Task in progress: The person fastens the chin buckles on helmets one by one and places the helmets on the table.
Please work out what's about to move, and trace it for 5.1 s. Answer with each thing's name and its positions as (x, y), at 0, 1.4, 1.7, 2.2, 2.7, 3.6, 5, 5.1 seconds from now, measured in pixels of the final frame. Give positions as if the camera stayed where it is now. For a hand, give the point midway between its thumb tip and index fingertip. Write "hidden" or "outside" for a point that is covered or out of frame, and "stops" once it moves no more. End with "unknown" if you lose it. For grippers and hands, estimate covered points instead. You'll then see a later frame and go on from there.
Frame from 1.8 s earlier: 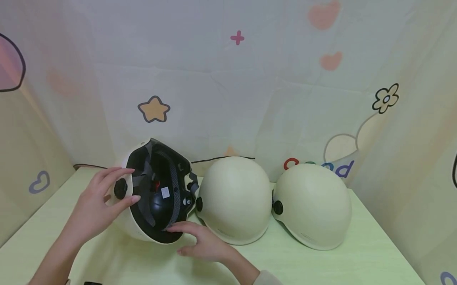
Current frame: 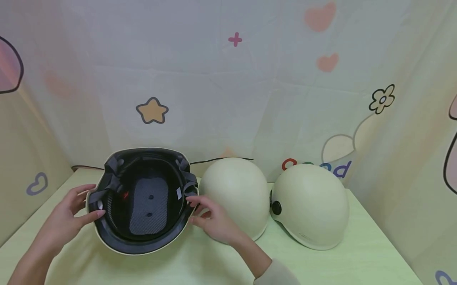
right hand: (193, 205) (204, 190) (201, 187) (196, 188) (201, 190) (202, 191) (202, 177) (202, 174)

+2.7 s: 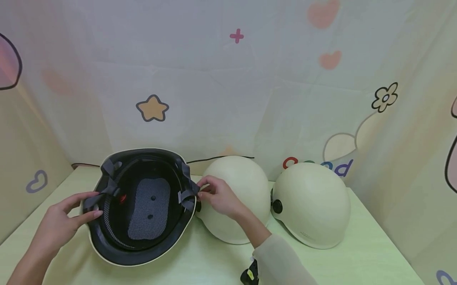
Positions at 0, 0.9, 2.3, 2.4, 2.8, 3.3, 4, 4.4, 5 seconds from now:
cream helmet with red chin buckle: (141, 206) (141, 206) (144, 206) (144, 206) (146, 207) (149, 205) (148, 203) (149, 200) (149, 198)
left hand: (112, 197) (110, 199) (115, 197) (117, 197) (119, 197) (120, 193) (121, 191) (122, 190) (125, 193)
right hand: (202, 189) (203, 190) (203, 176) (203, 173) (200, 178) (208, 177) (209, 198) (209, 219) (207, 217)

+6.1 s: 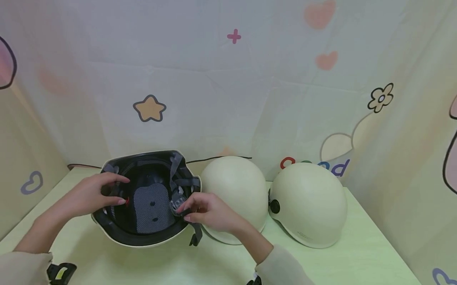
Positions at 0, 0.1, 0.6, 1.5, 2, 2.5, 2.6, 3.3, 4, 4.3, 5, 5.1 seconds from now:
left hand: (136, 190) (138, 191) (136, 197) (120, 182) (124, 182) (131, 190) (132, 190) (148, 194) (151, 198) stops
right hand: (189, 212) (190, 212) (191, 214) (194, 208) (195, 202) (195, 195) (194, 194) (180, 200) (175, 202) stops

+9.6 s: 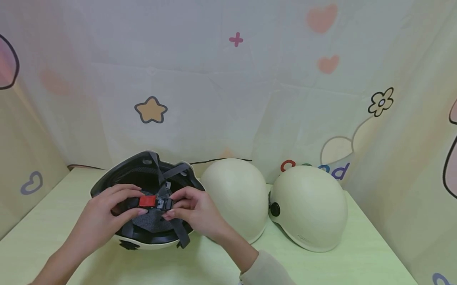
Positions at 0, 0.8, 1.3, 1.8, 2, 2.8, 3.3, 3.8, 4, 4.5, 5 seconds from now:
left hand: (152, 201) (151, 202) (150, 202) (151, 201) (152, 202) (151, 206) (136, 210) (128, 226) (125, 219) stops
right hand: (176, 203) (174, 204) (173, 206) (170, 208) (170, 208) (174, 209) (188, 213) (192, 218) (192, 220) (193, 219) (187, 221)

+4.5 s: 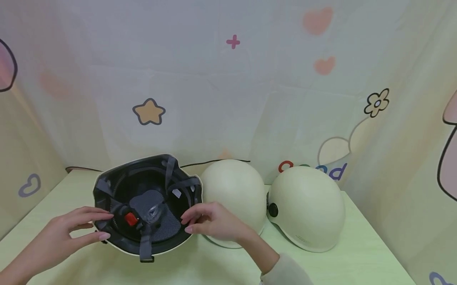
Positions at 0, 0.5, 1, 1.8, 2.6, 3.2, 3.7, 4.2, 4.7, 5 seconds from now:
cream helmet with red chin buckle: (148, 205) (147, 203) (142, 208) (140, 200) (141, 198) (152, 199) (149, 191) (147, 190) (148, 193) (149, 193)
left hand: (122, 220) (125, 222) (104, 206) (161, 226) (149, 209) (130, 190) (121, 185) (119, 181) (113, 184) (114, 184)
right hand: (190, 220) (185, 222) (196, 202) (185, 218) (193, 210) (198, 217) (197, 213) (198, 210) (201, 198) (201, 198)

